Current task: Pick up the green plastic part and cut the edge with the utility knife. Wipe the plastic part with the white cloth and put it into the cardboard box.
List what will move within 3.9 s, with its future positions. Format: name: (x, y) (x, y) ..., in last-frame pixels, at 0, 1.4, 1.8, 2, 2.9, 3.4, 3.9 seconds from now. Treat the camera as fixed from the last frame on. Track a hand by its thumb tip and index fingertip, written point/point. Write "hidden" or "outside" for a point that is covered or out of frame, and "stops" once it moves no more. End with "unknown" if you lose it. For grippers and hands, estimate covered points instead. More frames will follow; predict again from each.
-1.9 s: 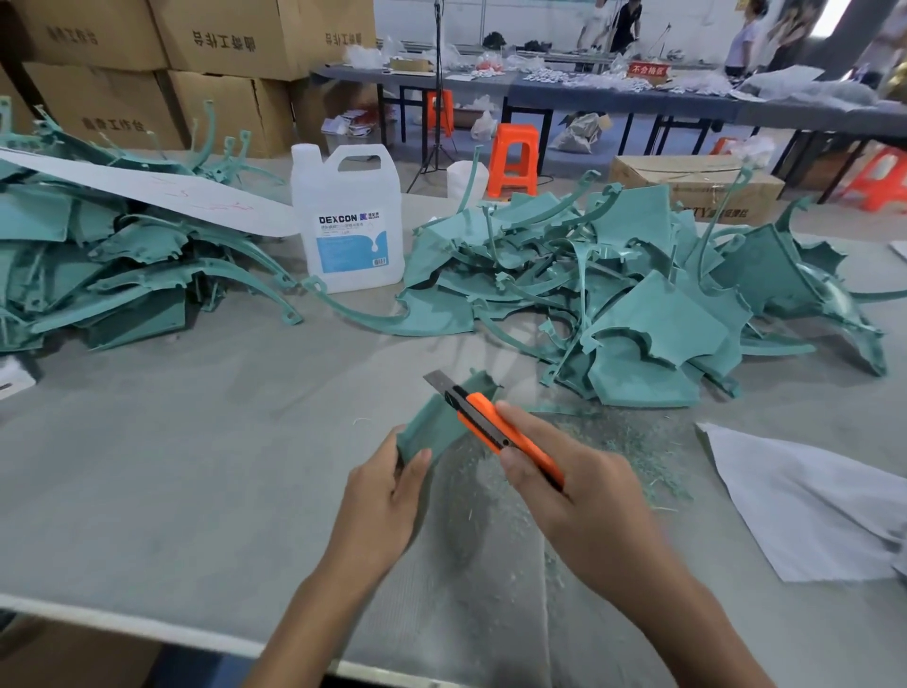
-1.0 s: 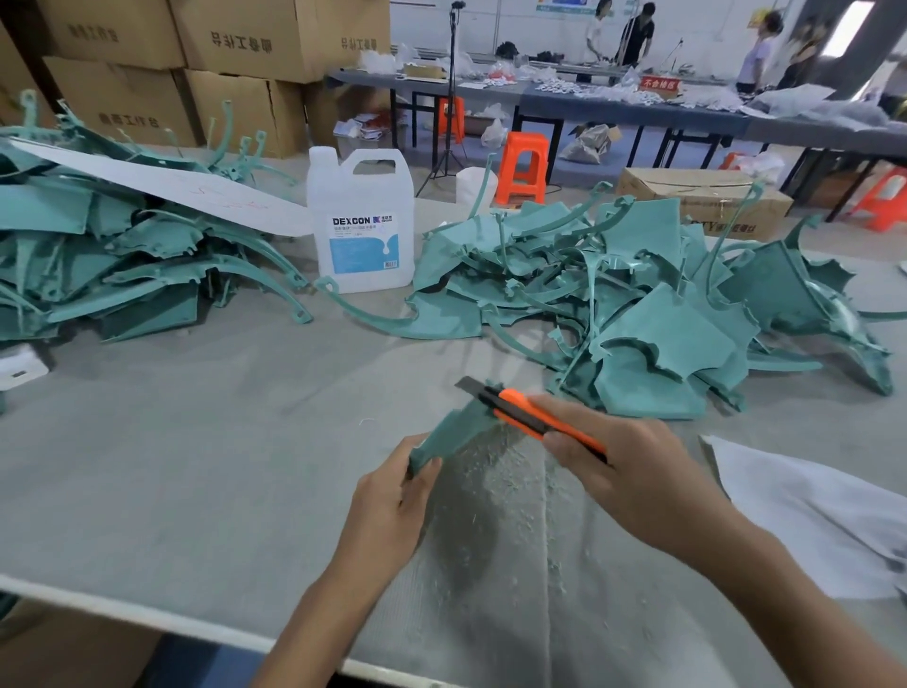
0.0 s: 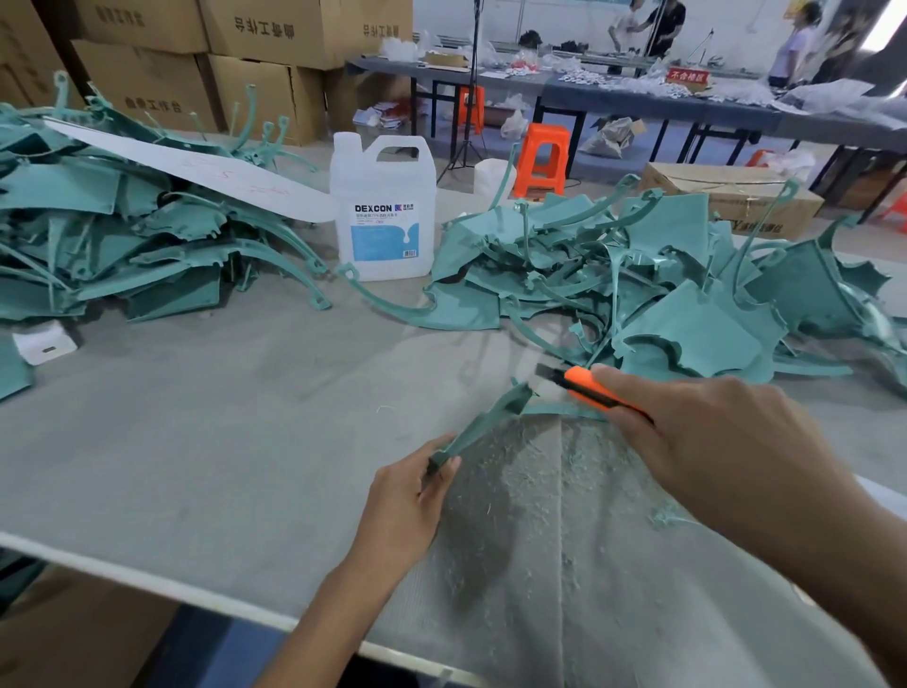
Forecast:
green plastic part: (482, 423) (441, 405) (440, 406) (435, 403) (496, 549) (518, 438) (506, 402)
orange utility knife: (588, 387) (687, 540) stops
white cloth: (884, 499) hidden (796, 520) (800, 520) (627, 430) (561, 349) (623, 339)
left hand: (450, 454)/(460, 441) (431, 440)/(439, 432) (434, 441)/(440, 436) (434, 441)/(435, 434) (438, 521)/(464, 487) (525, 411)/(549, 388) (434, 415)/(471, 386)

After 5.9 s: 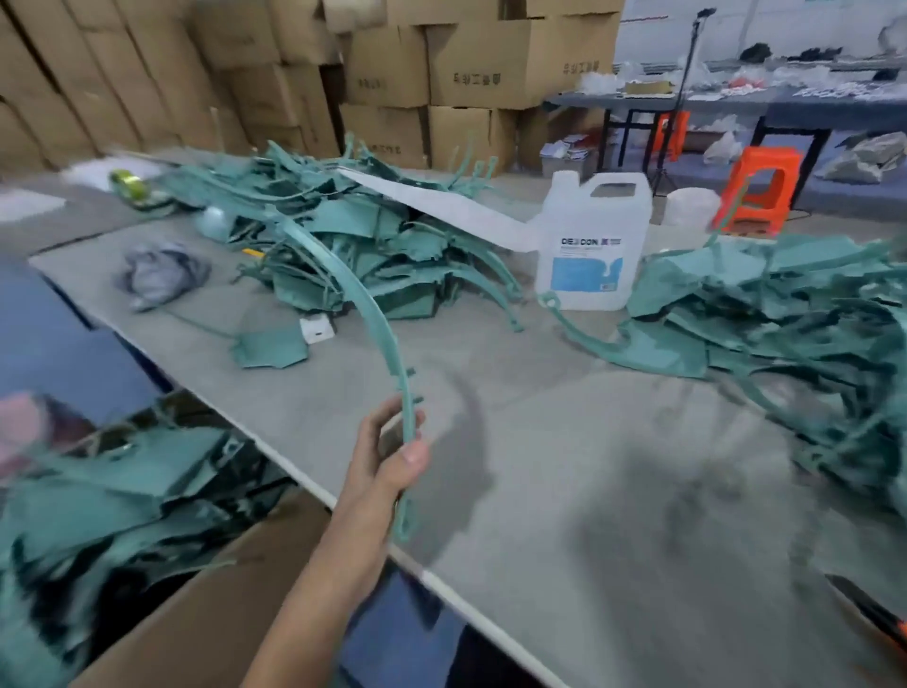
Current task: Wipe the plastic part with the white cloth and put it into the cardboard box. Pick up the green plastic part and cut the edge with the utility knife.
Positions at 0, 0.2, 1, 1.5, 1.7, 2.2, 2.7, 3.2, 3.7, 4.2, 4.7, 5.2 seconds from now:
orange utility knife: (876, 613) hidden hidden hidden outside outside outside outside outside (803, 612) (724, 602) (679, 592)
green plastic part: hidden hidden hidden hidden (785, 415) (702, 382) (609, 432) (628, 437) (660, 426) (649, 481) (704, 475) (697, 481)

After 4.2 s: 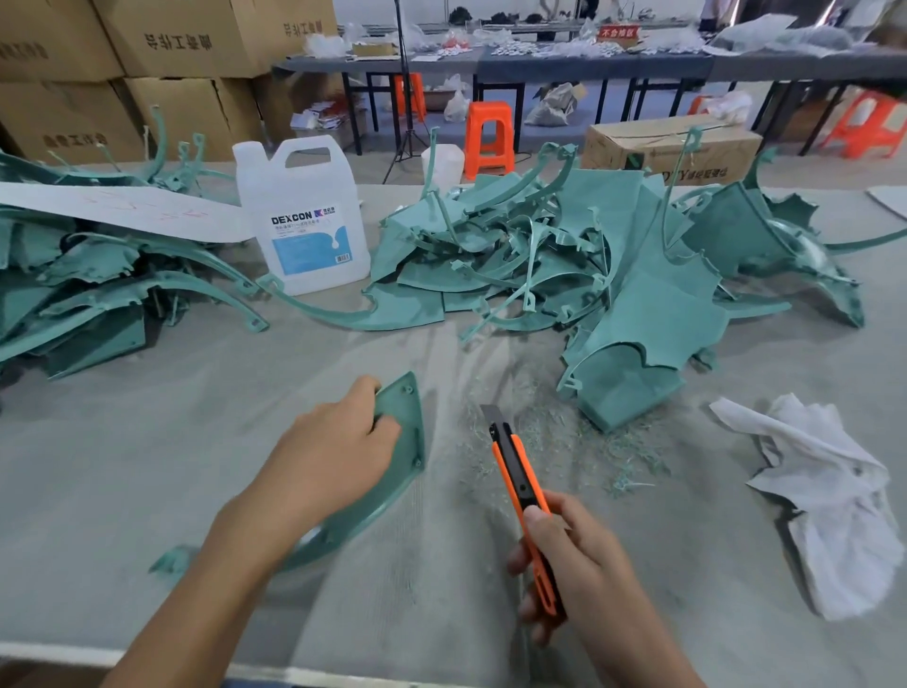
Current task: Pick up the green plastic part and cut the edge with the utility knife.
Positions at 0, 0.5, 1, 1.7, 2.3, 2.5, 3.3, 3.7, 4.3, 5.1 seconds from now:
orange utility knife: (523, 496) (475, 517) (440, 528) (466, 488) (425, 463) (459, 459) (457, 466) (495, 439) (493, 433) (528, 371)
green plastic part: (397, 440) (432, 416) (429, 423) (430, 428) (420, 423) (429, 430) (427, 431) (423, 433) (421, 435) (477, 492)
left hand: (383, 402)/(368, 418) (416, 417)/(408, 416) (410, 435)/(408, 430) (409, 440)/(397, 438) (403, 444)/(399, 443) (407, 441)/(396, 438) (411, 440)/(397, 439) (413, 430)/(381, 471) (413, 429)/(377, 472) (453, 478)/(436, 482)
right hand: (524, 515)/(511, 508) (467, 516)/(456, 531) (425, 537)/(419, 537) (448, 497)/(440, 499) (398, 498)/(397, 461) (430, 488)/(427, 462) (445, 505)/(433, 460) (506, 491)/(498, 459) (507, 476)/(496, 431) (543, 411)/(522, 382)

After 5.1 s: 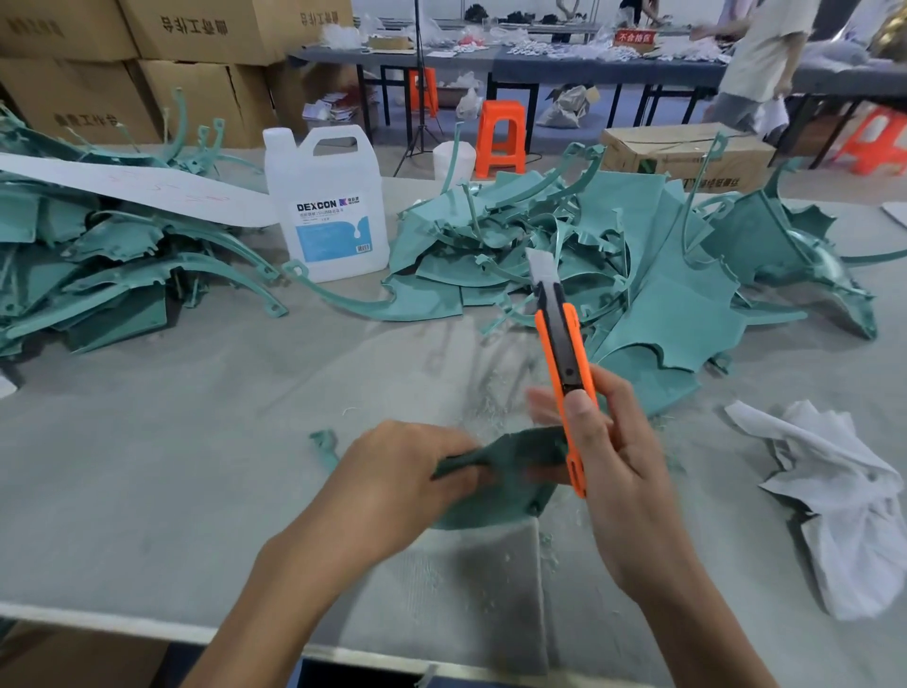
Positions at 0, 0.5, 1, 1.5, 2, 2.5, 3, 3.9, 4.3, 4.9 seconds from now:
orange utility knife: (564, 362) (589, 354) (534, 434) (538, 431) (572, 377) (563, 397) (566, 392) (582, 407) (556, 412) (518, 452)
green plastic part: (503, 479) (450, 417) (438, 426) (436, 425) (463, 429) (478, 434) (426, 420) (432, 402) (434, 399) (428, 423)
left hand: (480, 465)/(463, 468) (450, 457)/(444, 437) (445, 444)/(414, 441) (443, 446)/(409, 445) (448, 457)/(416, 451) (452, 435)/(424, 380) (454, 433)/(451, 442) (423, 436)/(428, 405) (405, 441)/(427, 408) (415, 461)/(434, 435)
right hand: (578, 401)/(556, 373) (597, 397)/(581, 368) (553, 468)/(536, 430) (560, 469)/(539, 418) (570, 415)/(577, 386) (540, 437)/(553, 445) (583, 423)/(563, 413) (597, 426)/(579, 421) (581, 436)/(559, 425) (528, 486)/(520, 459)

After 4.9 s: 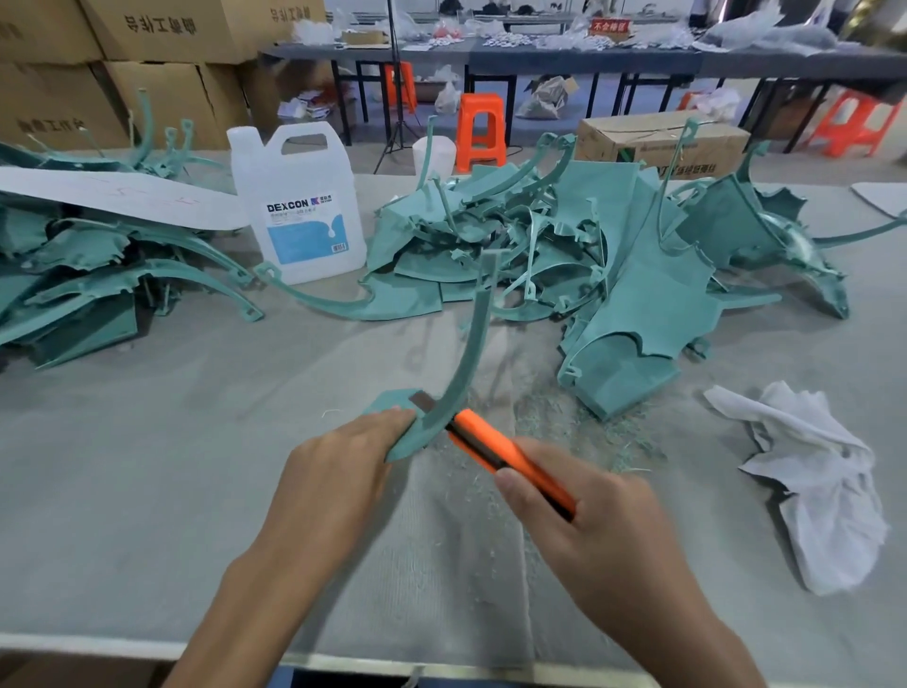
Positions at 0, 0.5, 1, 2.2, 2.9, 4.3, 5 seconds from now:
orange utility knife: (493, 448) (499, 453) (521, 454) (501, 452) (508, 451) (465, 408) (482, 443)
green plastic part: (407, 423) (414, 436) (413, 446) (420, 424) (422, 422) (413, 366) (416, 365)
left hand: (395, 462)/(412, 434) (387, 474)/(412, 444) (381, 474)/(401, 439) (451, 485)/(425, 420) (452, 486)/(425, 418) (392, 368)/(391, 343) (393, 367)/(392, 340)
right hand: (503, 482)/(496, 455) (509, 472)/(500, 469) (527, 472)/(526, 481) (519, 474)/(501, 451) (525, 465)/(519, 452) (471, 416)/(485, 420) (497, 454)/(500, 450)

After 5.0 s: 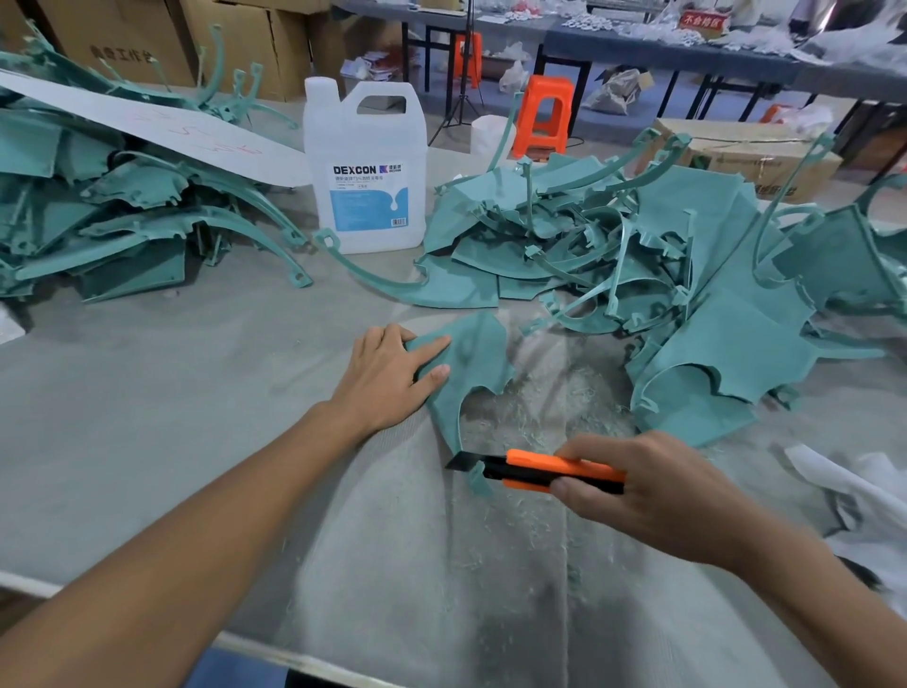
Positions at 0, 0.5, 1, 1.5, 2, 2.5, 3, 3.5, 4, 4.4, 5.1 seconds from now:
orange utility knife: (541, 471) (512, 406) (542, 453) (515, 398) (539, 468) (535, 426) (540, 428) (536, 424) (546, 434) (578, 427) (621, 437)
green plastic part: (465, 362) (465, 361) (463, 363) (464, 363) (465, 363) (464, 363) (465, 363) (465, 362) (465, 365) (455, 357) (300, 422)
left hand: (442, 361)/(442, 331) (437, 359)/(443, 331) (438, 358)/(444, 333) (438, 359)/(443, 333) (438, 358)/(444, 335) (439, 360)/(446, 334) (438, 359)/(445, 334) (439, 359)/(444, 333) (440, 360)/(444, 334) (436, 365)/(407, 315) (511, 449)/(507, 442)
right hand: (560, 488)/(559, 481) (519, 414)/(541, 415) (559, 466)/(572, 467) (521, 407)/(551, 402) (549, 476)/(560, 501) (538, 435)/(564, 445) (539, 437)/(568, 451) (545, 437)/(565, 460) (548, 441)/(574, 461) (514, 491)/(545, 468) (564, 469)/(581, 462)

